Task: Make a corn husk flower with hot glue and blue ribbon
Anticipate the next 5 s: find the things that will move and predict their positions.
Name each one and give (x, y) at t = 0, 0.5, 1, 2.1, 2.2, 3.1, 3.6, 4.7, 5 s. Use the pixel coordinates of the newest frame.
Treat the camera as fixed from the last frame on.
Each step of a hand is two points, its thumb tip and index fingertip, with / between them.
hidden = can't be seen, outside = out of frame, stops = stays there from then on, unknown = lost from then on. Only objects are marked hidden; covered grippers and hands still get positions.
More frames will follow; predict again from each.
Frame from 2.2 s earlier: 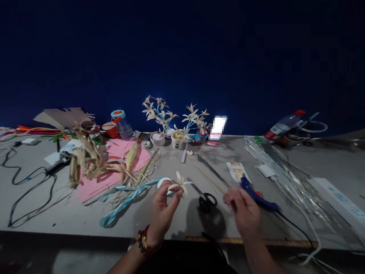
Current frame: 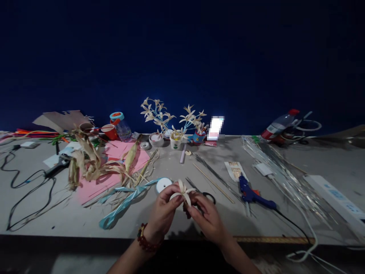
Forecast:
cream corn husk flower: (183, 193) (183, 197) (183, 193) (186, 195) (186, 196) (186, 196) (186, 195) (186, 186) (186, 187)
left hand: (183, 197)/(182, 195) (181, 202)/(182, 201) (182, 199)/(183, 198) (185, 197)/(189, 200) (186, 198)/(189, 199) (185, 201)/(191, 196) (184, 200)/(190, 195) (183, 192)/(188, 193) (182, 192)/(186, 193)
right hand: (190, 206)/(185, 203) (190, 208)/(184, 209) (190, 208)/(189, 212) (193, 205)/(186, 203) (192, 204)/(184, 202) (190, 204)/(182, 200) (190, 204)/(181, 202) (190, 201)/(189, 208) (190, 203)/(190, 211)

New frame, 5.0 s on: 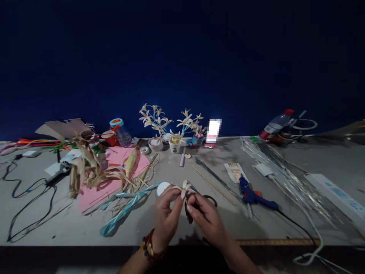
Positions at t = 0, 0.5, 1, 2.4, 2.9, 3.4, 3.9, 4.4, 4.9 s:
cream corn husk flower: (185, 190) (194, 186) (191, 187) (183, 192) (206, 182) (194, 188) (181, 205) (182, 201) (185, 207)
left hand: (182, 195)/(185, 196) (182, 194)/(184, 198) (187, 196)/(188, 194) (169, 207)/(170, 193) (106, 215)/(107, 226) unknown
right hand: (189, 206)/(190, 214) (196, 201)/(196, 210) (193, 200)/(194, 207) (185, 208)/(187, 214) (205, 195)/(205, 200) (195, 203)/(198, 207) (184, 223)/(188, 230) (181, 214)/(180, 219) (182, 219)/(179, 210)

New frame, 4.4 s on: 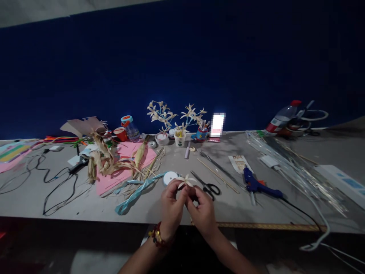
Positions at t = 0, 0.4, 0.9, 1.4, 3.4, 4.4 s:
cream corn husk flower: (186, 183) (188, 187) (191, 190) (196, 177) (191, 170) (149, 176)
light blue ribbon: (137, 192) (137, 192) (137, 192) (137, 192) (137, 192) (127, 199)
left hand: (187, 187)/(189, 189) (188, 190)/(191, 194) (189, 193)/(192, 195) (191, 191)/(190, 182) (124, 208)/(125, 203) (149, 179)/(149, 178)
right hand: (185, 194)/(185, 198) (186, 197)/(184, 190) (190, 202)/(192, 191) (192, 186)/(193, 191) (189, 181)/(190, 186) (190, 183)/(192, 190)

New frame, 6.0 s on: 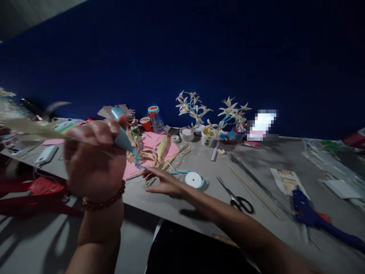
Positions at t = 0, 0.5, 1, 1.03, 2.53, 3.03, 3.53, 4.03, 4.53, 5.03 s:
cream corn husk flower: (34, 128) (123, 173) (158, 190) (162, 185) hidden (230, 179) (220, 178) (225, 183) (210, 178) (209, 178)
light blue ribbon: (125, 143) (72, 187) (151, 201) (151, 198) (179, 217) (231, 205) (234, 198) (229, 191) (207, 201) (208, 204)
right hand: (147, 190)/(143, 174) (170, 174)/(162, 171) (183, 180)/(186, 185) (184, 179)/(189, 186) (227, 187)/(221, 193) (236, 203)/(235, 201) (238, 197)/(243, 205) (236, 197)/(235, 195) (225, 202)/(229, 202) (246, 195)/(242, 191)

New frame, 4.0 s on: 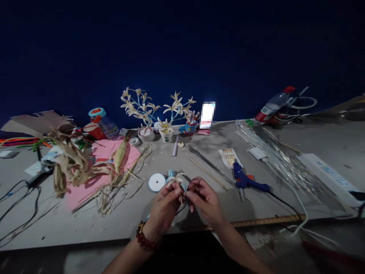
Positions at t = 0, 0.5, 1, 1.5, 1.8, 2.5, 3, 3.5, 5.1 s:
cream corn husk flower: (178, 181) (165, 179) (166, 179) (170, 177) (164, 174) (168, 173) (173, 170) (172, 173) (172, 174)
light blue ribbon: (182, 187) (169, 202) (167, 207) stops
blue hot glue gun: (244, 179) (244, 179) (244, 179) (242, 179) (243, 177) (282, 164) (222, 201) (207, 197) (205, 198)
left hand: (181, 189)/(178, 191) (168, 186)/(167, 189) (169, 185)/(167, 189) (171, 182)/(169, 185) (168, 181)/(165, 184) (169, 179)/(168, 183) (175, 178)/(173, 182) (173, 180)/(171, 183) (174, 180)/(172, 186)
right hand: (188, 192)/(189, 189) (184, 197)/(187, 195) (202, 182)/(198, 178) (256, 188)/(246, 175) (252, 185)/(244, 175) (272, 166)/(266, 170) (210, 205)/(209, 196) (196, 201)/(197, 194) (197, 201)/(199, 202)

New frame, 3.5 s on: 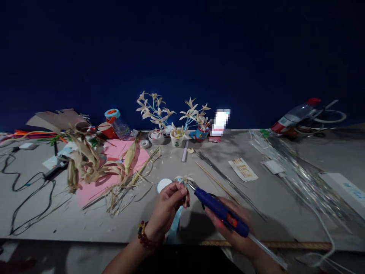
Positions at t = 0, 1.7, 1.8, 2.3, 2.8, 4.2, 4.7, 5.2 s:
cream corn husk flower: (185, 181) (185, 183) (185, 183) (186, 183) (186, 183) (183, 181) (157, 175) (170, 182)
blue hot glue gun: (222, 212) (222, 213) (223, 213) (222, 215) (224, 215) (242, 223) (259, 190) (259, 195)
left hand: (187, 189)/(184, 192) (188, 190)/(185, 195) (188, 190)/(185, 195) (188, 191)/(185, 195) (188, 190)/(185, 195) (184, 190)/(183, 194) (160, 181)/(159, 186) (171, 189)/(168, 192)
right hand: (210, 214)/(210, 206) (211, 214)/(212, 216) (211, 214)/(212, 212) (212, 216)/(214, 216) (211, 214)/(215, 213) (222, 222)/(220, 217) (265, 198)/(260, 187) (187, 188)/(189, 187)

